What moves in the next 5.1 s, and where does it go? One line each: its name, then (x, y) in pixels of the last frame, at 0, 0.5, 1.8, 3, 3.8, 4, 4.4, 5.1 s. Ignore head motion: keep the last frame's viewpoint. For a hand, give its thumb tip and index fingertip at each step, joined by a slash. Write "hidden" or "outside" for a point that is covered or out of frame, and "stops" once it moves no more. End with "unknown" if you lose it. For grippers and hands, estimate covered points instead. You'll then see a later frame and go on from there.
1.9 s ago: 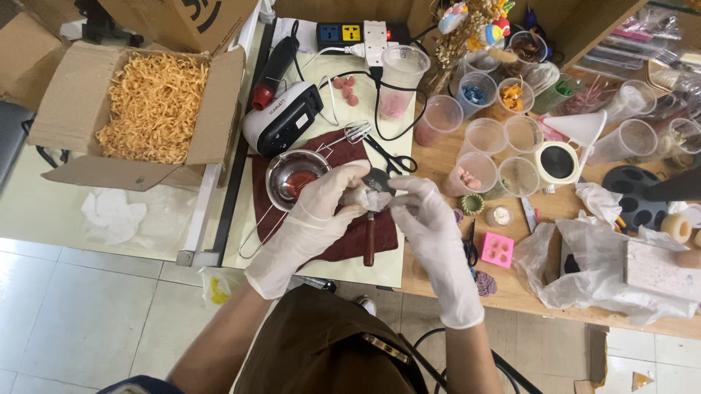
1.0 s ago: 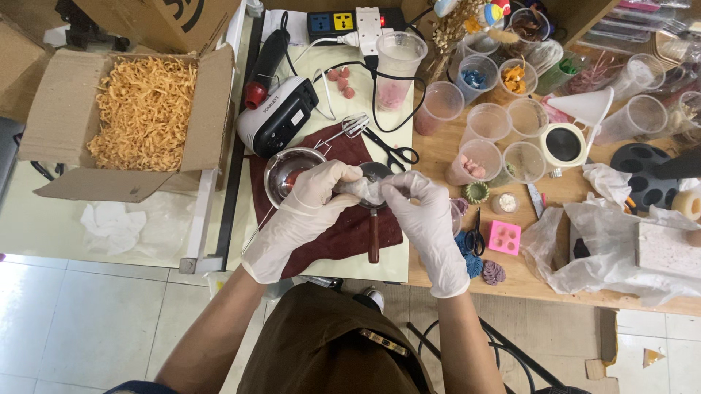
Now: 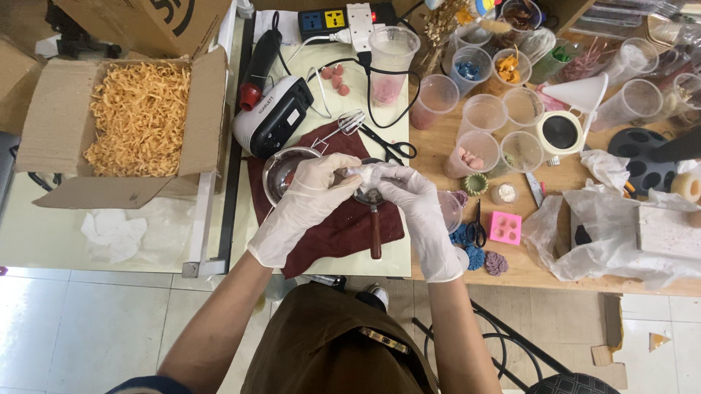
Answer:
small translucent plastic piping bag tip: (367, 176) (374, 172) (375, 171) (378, 166) (360, 167) (363, 164) stops
left hand: (358, 181)/(357, 166) (355, 171)/(362, 160) (361, 182)/(366, 165) (363, 183)/(364, 177) (342, 166)/(348, 154) (348, 164)/(354, 150) (361, 167)/(364, 150) (367, 173)/(375, 154)
right hand: (383, 184)/(382, 175) (398, 168)/(394, 170) (365, 174)/(381, 154) (375, 175)/(365, 166) (383, 180)/(385, 175) (386, 174)/(377, 169) (391, 173)/(375, 162) (381, 179)/(384, 159)

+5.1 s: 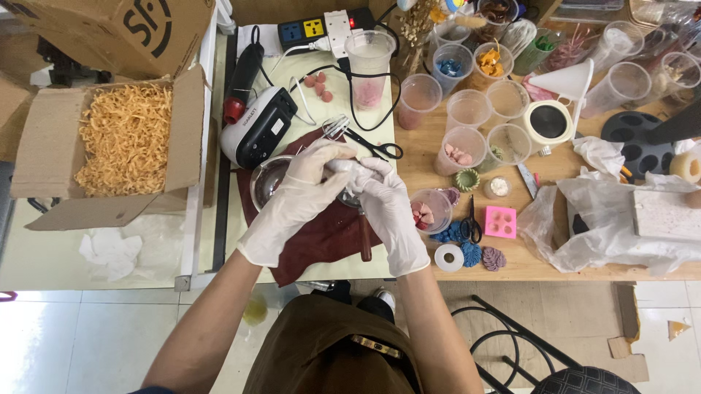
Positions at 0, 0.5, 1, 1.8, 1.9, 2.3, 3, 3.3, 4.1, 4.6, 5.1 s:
small translucent plastic piping bag tip: (346, 169) (335, 172) (337, 163) (337, 171) (345, 173) (327, 171) (346, 167) (345, 167) (337, 168) (340, 170) (344, 171)
left hand: (346, 174)/(352, 156) (341, 180)/(348, 159) (349, 171)/(343, 158) (347, 171)/(350, 164) (343, 165)/(348, 166) (310, 148)/(330, 176) (339, 153)/(337, 160) (334, 153)/(335, 160) (323, 152)/(321, 159) (322, 155)/(330, 161) (336, 155)/(338, 154)
right hand: (362, 180)/(363, 160) (357, 179)/(354, 166) (368, 169)/(351, 160) (352, 182)/(347, 169) (348, 179)/(346, 173) (339, 191)/(335, 165) (349, 183)/(350, 170) (351, 188)/(352, 173) (357, 194)/(369, 188) (357, 185)/(367, 183) (349, 172)/(350, 171)

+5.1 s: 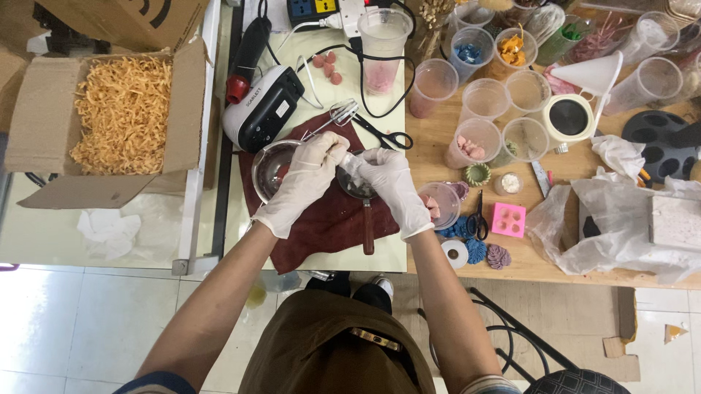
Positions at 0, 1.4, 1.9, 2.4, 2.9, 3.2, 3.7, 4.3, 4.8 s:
small translucent plastic piping bag tip: (349, 163) (327, 163) (336, 166) (347, 165) (343, 155) (345, 158) (339, 160) (339, 158) (342, 162)
left hand: (342, 147)/(343, 146) (308, 147)/(325, 150) (325, 150)/(341, 151) (326, 143)/(334, 134) (353, 162)/(336, 144) (350, 164)/(339, 151) (321, 147)/(322, 154) (323, 150)/(322, 155) (332, 153)/(332, 154)
right hand: (355, 164)/(356, 163) (359, 176)/(357, 172) (344, 160)/(344, 154) (355, 156)/(356, 152) (369, 164)/(365, 158) (366, 164)/(361, 158) (355, 156)/(349, 152) (354, 164)/(352, 158) (347, 171)/(346, 161)

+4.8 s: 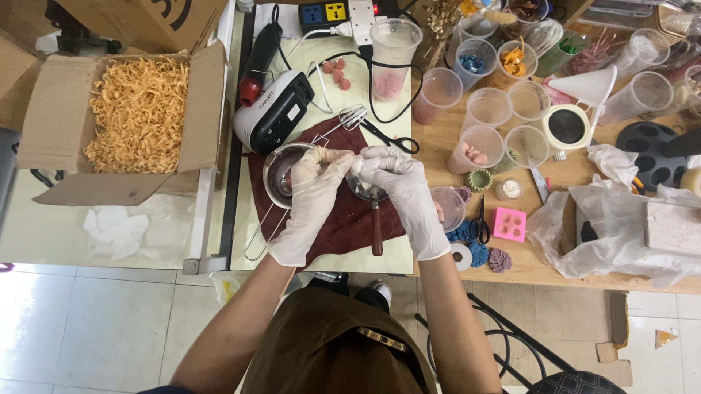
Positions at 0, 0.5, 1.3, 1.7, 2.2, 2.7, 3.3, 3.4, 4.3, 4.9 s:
small translucent plastic piping bag tip: (357, 165) (338, 185) hidden hidden hidden hidden hidden hidden hidden (345, 208)
small metal piping nozzle: hidden (378, 172) (360, 163) (365, 167) (367, 160) (367, 162) (370, 166) (368, 170) hidden hidden
slim gold metal spoon: hidden hidden (382, 180) (395, 176) (397, 179) (399, 181) (397, 182) (397, 182) (386, 196) (413, 184)
left hand: (348, 156)/(347, 157) (324, 172)/(304, 167) (357, 166)/(364, 160) (349, 164)/(358, 158) (350, 156)/(360, 156) (354, 153)/(361, 159) (359, 158)/(365, 159) (360, 163)/(371, 159) (369, 170)/(366, 178) (372, 151)/(376, 161)
right hand: (362, 173)/(361, 164) (386, 179)/(390, 178) (370, 176)/(367, 168) (384, 172)/(392, 171) (384, 181)/(391, 179) (398, 180)/(397, 175) (404, 186)/(399, 177) (400, 187)/(397, 180) (390, 207)/(388, 208) (413, 193)/(416, 192)

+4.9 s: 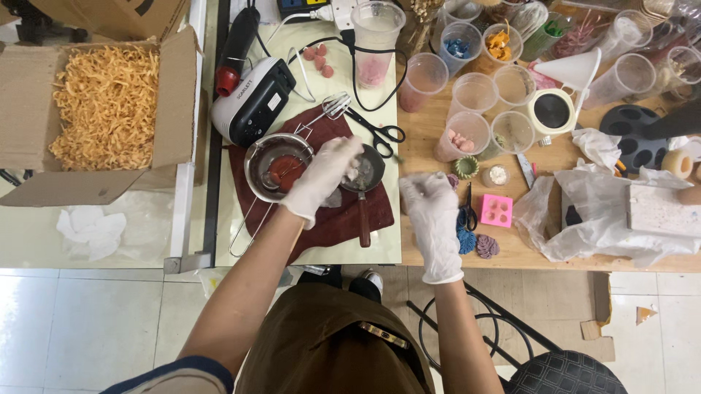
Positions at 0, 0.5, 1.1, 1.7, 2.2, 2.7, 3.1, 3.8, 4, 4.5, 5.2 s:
small metal piping nozzle: hidden (358, 163) (357, 161) (364, 150) (363, 159) (357, 150) (359, 157) (355, 159) (363, 155) (353, 164) (358, 154)
slim gold metal spoon: (401, 173) (396, 180) (373, 198) (398, 181) (401, 183) (391, 177) (393, 181) (378, 195) (387, 190) (375, 175) (403, 169)
left hand: (358, 140)/(362, 150) (347, 152)/(363, 154) (350, 150)/(362, 155) (351, 145)/(364, 147) (352, 146)/(365, 147) (348, 138)/(360, 151) (354, 147)/(360, 156) (350, 144)/(359, 149) (355, 147)/(364, 146) (347, 152)/(355, 147) (351, 144)/(357, 144)
right hand: (401, 182)/(404, 181) (396, 183)/(394, 179) (369, 192)/(365, 178) (391, 170)/(385, 163) (394, 171)/(384, 170) (378, 164)/(375, 158) (383, 170)/(377, 165) (365, 182)/(359, 171) (372, 176)/(370, 166) (379, 173)/(370, 170) (378, 158)/(371, 156)

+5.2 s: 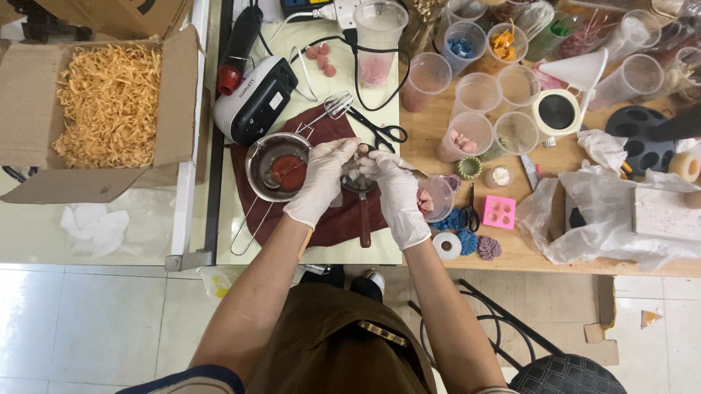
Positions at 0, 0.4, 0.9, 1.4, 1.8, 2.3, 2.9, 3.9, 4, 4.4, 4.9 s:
small metal piping nozzle: (360, 153) (361, 155) (365, 167) hidden hidden hidden hidden (356, 166) (360, 165) (353, 159) (362, 168)
slim gold metal spoon: (405, 169) (411, 178) (402, 180) (378, 196) (377, 208) (405, 195) (388, 207) (377, 205) (383, 201) hidden hidden
left hand: (353, 144)/(359, 143) (355, 146)/(361, 145) (359, 155)/(361, 162) (363, 165)/(364, 172) (363, 175)/(362, 179) (365, 168)/(354, 166) (356, 159)/(361, 171) (350, 152)/(361, 162) (353, 154)/(363, 161) (344, 150)/(350, 145) (359, 152)/(363, 144)
right hand: (380, 157)/(373, 156) (390, 168)/(383, 167) (385, 167)/(381, 164) (363, 187)/(364, 178) (368, 202)/(365, 190) (407, 194)/(403, 188) (382, 199)/(380, 191) (374, 202)/(370, 194) (377, 197)/(372, 191) (393, 187)/(368, 178) (376, 186)/(371, 176)

